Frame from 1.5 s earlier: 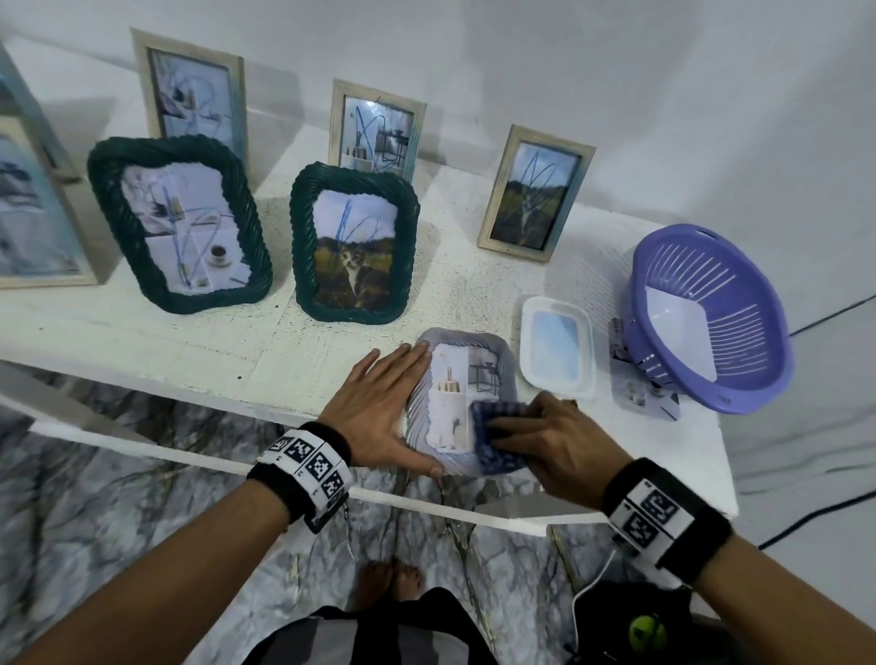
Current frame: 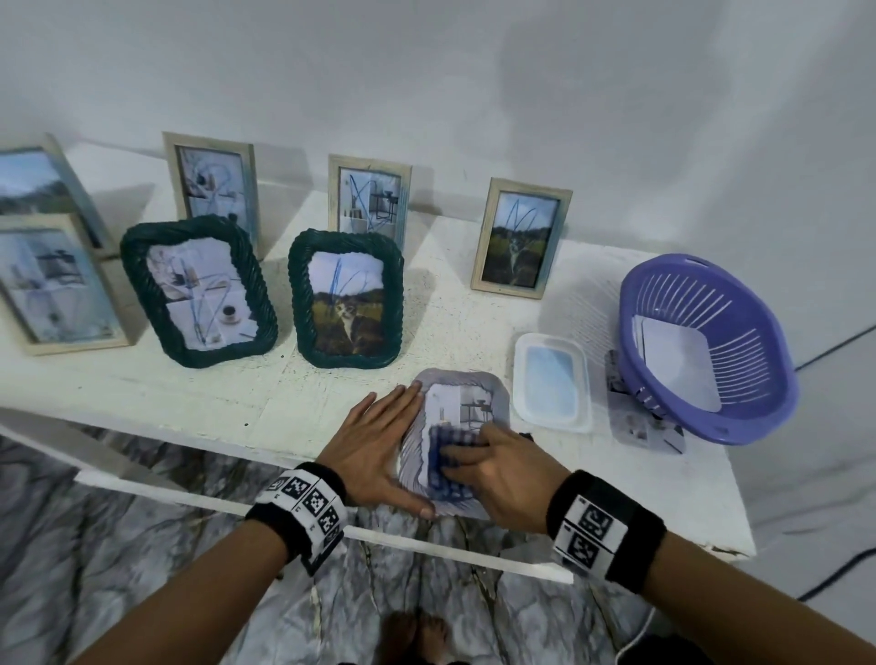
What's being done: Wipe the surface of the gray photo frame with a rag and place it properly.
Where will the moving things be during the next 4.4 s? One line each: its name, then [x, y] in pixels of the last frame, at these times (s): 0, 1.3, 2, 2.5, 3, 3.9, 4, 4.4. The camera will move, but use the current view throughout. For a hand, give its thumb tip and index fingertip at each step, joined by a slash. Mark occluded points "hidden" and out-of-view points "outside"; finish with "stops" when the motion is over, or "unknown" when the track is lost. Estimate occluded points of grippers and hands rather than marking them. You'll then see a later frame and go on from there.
gray photo frame: [454, 441] [461, 439] [464, 402] [451, 404] [461, 386] [476, 325] stops
dark blue checkered rag: [456, 459] [593, 386] stops
left hand: [434, 512]/[423, 388] [477, 456]/[427, 408] [487, 396]/[471, 380] [470, 418]/[415, 357] [491, 457]/[408, 343] [462, 366]/[438, 311] [465, 370]/[439, 314] [402, 387]/[402, 358]
right hand: [478, 498]/[452, 492] [501, 447]/[503, 430] [472, 425]/[474, 398] [506, 412]/[501, 403] [523, 360]/[459, 375] [526, 281]/[496, 299] [530, 284]/[498, 299] [546, 342]/[542, 339]

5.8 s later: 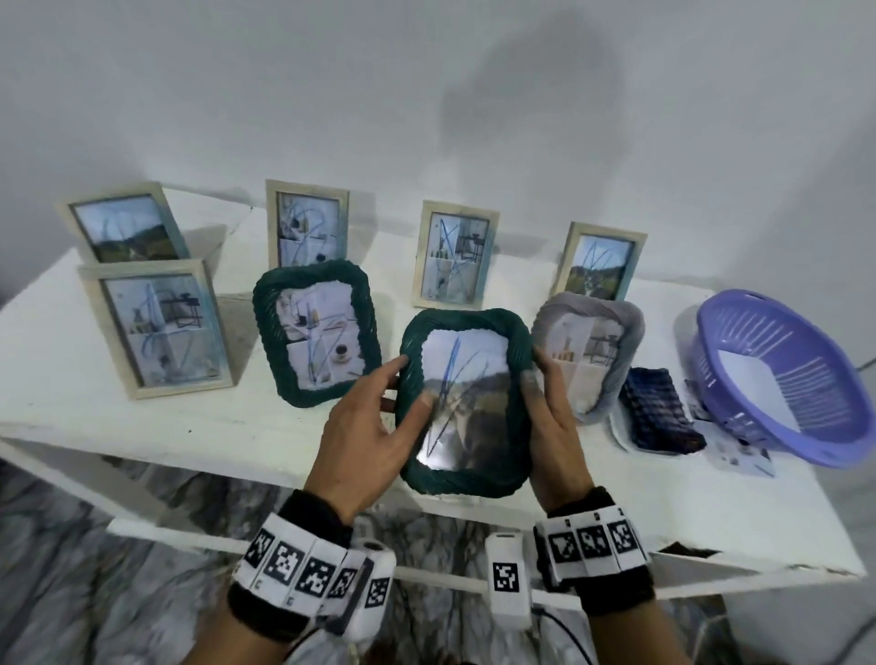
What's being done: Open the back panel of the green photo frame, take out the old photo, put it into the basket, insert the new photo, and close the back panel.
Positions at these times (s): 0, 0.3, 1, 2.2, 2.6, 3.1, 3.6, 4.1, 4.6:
green photo frame: [465, 402] [494, 442] [469, 424] [457, 441] stops
brown cardboard back panel: hidden hidden [471, 424] [459, 444] stops
cat photo: [465, 400] [493, 437] hidden hidden hidden hidden hidden hidden hidden
left hand: [430, 396]/[408, 352] [513, 459]/[441, 385] [427, 407]/[426, 403] [449, 431]/[416, 378] [450, 430]/[416, 377] [446, 430]/[429, 381] [449, 429]/[422, 384] [454, 440]/[421, 383] [456, 440]/[423, 385]
right hand: [526, 369]/[523, 347] [549, 422]/[548, 387] [524, 442]/[516, 420] [490, 408]/[480, 397] [504, 413]/[493, 415] [473, 443]/[466, 416] [483, 447]/[476, 412] [539, 486]/[498, 496] [536, 483]/[488, 462]

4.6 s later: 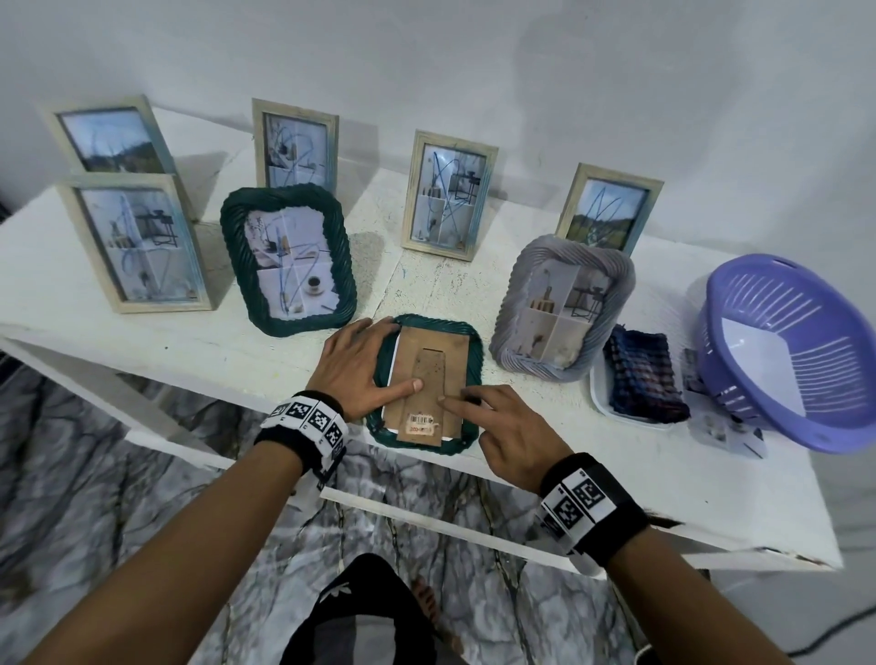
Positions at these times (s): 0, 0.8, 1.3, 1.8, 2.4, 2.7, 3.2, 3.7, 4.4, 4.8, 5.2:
brown cardboard back panel: [426, 385] [427, 386] [428, 379] [442, 365] [505, 392] [543, 451] [538, 431] [551, 438] stops
cat photo: hidden hidden hidden [419, 383] [419, 383] [419, 383] [419, 383] [422, 379] [434, 358] [502, 343] [509, 350]
left hand: [419, 382]/[397, 326] [384, 415]/[383, 342] [379, 412]/[388, 372] [378, 411]/[387, 373] [379, 412]/[387, 373] [380, 412]/[387, 373] [379, 412]/[387, 368] [379, 410]/[385, 367] [390, 417]/[386, 365] [389, 416]/[388, 367] [416, 371]/[413, 346]
right hand: [491, 431]/[449, 407] [456, 436]/[445, 425] [391, 415]/[438, 412] [436, 388]/[452, 403] [524, 433]/[524, 393] [569, 490]/[561, 432] [552, 464]/[550, 430] [419, 429]/[430, 405] [444, 423]/[441, 399] [521, 379]/[525, 372] [535, 415]/[543, 408]

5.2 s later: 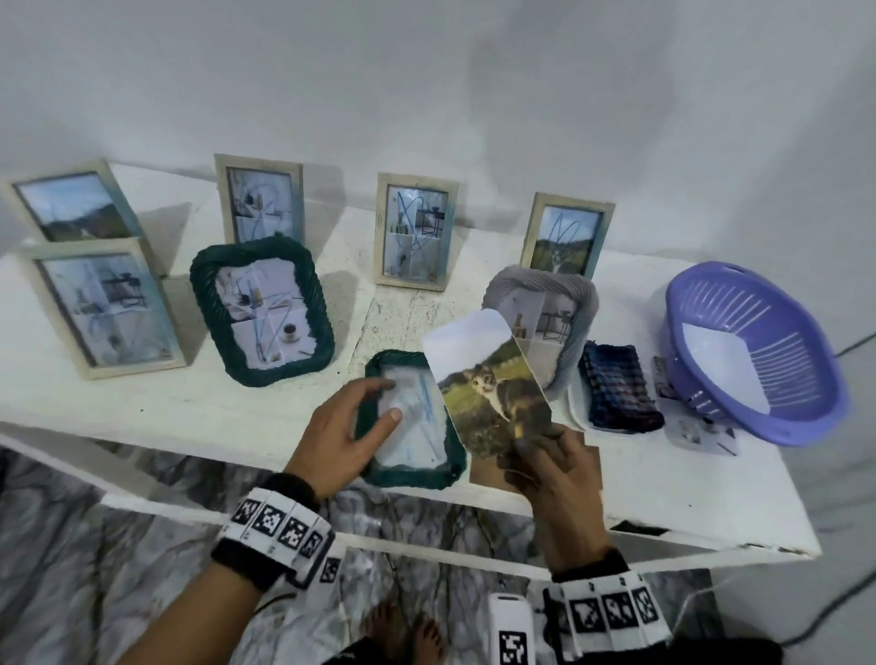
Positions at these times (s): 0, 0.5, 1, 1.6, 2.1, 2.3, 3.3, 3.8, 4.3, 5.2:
cat photo: [486, 385] [510, 394] [642, 398] [707, 402] [689, 421] stops
white-backed photo: [725, 366] [725, 366] [725, 366] [725, 366] [725, 366] [725, 366] [731, 371] [763, 349] [842, 324] [399, 397]
purple plastic basket: [756, 352] [756, 352] [761, 353] [825, 351] [791, 362] [795, 362] [762, 362] [759, 362] [752, 363] [752, 363]
left hand: [399, 410]/[394, 384] [472, 423]/[471, 379] [600, 420]/[601, 382] [679, 400]/[665, 378] [659, 390]/[662, 397] [688, 363]/[686, 364] [704, 375]/[677, 348] [706, 372]/[675, 347] [700, 333]/[694, 300] [363, 401]/[363, 386]
right hand: [519, 441]/[525, 434] [595, 462]/[595, 445] [741, 449]/[749, 416] [814, 426]/[817, 394] [768, 450]/[760, 425] [786, 403]/[772, 386] [704, 348]/[698, 304] [763, 291]/[741, 281] [809, 267]/[774, 248] [460, 417]/[453, 406]

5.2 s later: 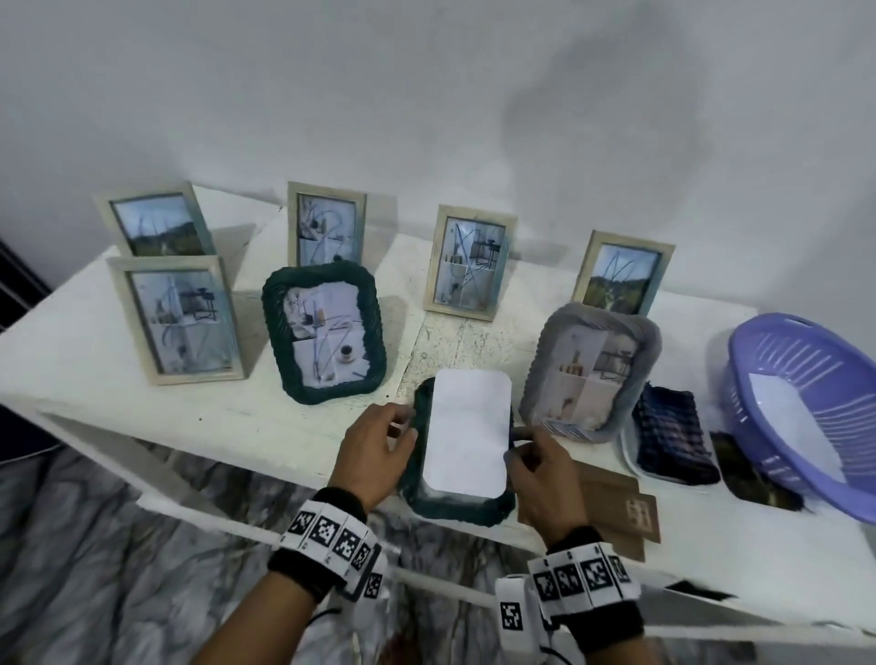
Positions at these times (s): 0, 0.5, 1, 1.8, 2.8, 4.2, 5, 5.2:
brown cardboard back panel: [595, 505] [595, 505] [595, 505] [576, 501] [462, 452] stops
white-backed photo: [467, 432] [455, 450] [459, 451] [436, 444] [436, 444] hidden hidden hidden
left hand: [413, 429]/[413, 413] [422, 445]/[425, 426] [423, 440]/[428, 420] [416, 441]/[414, 413] [412, 445]/[416, 419] [429, 458]/[437, 434] stops
right hand: [510, 453]/[503, 441] [495, 467]/[494, 455] [495, 468]/[495, 455] [568, 530]/[568, 473] [449, 431]/[490, 426] [468, 442]/[487, 437] [493, 530]/[493, 507] [493, 526]/[493, 506]

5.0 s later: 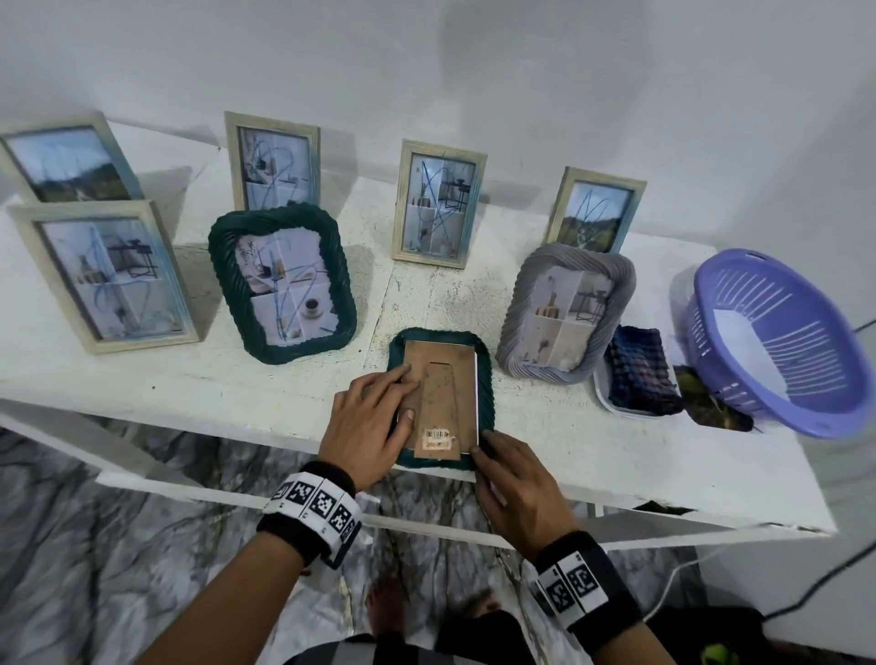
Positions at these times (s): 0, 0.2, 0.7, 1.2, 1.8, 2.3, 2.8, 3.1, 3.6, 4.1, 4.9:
green photo frame: [439, 398] [440, 399] [441, 399] [441, 400] [442, 399] [445, 400] [440, 401] [439, 402] [437, 402] [436, 416] [426, 430]
brown cardboard back panel: [439, 400] [441, 401] [441, 400] [443, 400] [443, 401] [446, 402] [442, 402] [440, 403] [439, 403] [437, 417] [429, 431]
left hand: [410, 411]/[414, 387] [411, 412]/[413, 389] [412, 412]/[415, 390] [412, 414]/[414, 391] [436, 427]/[416, 389] [435, 427]/[415, 388] [403, 450]/[387, 445] [396, 452]/[396, 443] [393, 454]/[394, 443] [426, 435]/[410, 398] [435, 429]/[426, 384]
right hand: [476, 473]/[476, 452] [477, 470]/[475, 451] [479, 473]/[477, 453] [484, 456]/[486, 451] [485, 457]/[476, 452] [479, 453]/[482, 407] [453, 473]/[448, 436] [454, 474]/[448, 438] [453, 475]/[448, 439] [459, 495]/[448, 454] [467, 395]/[466, 380]

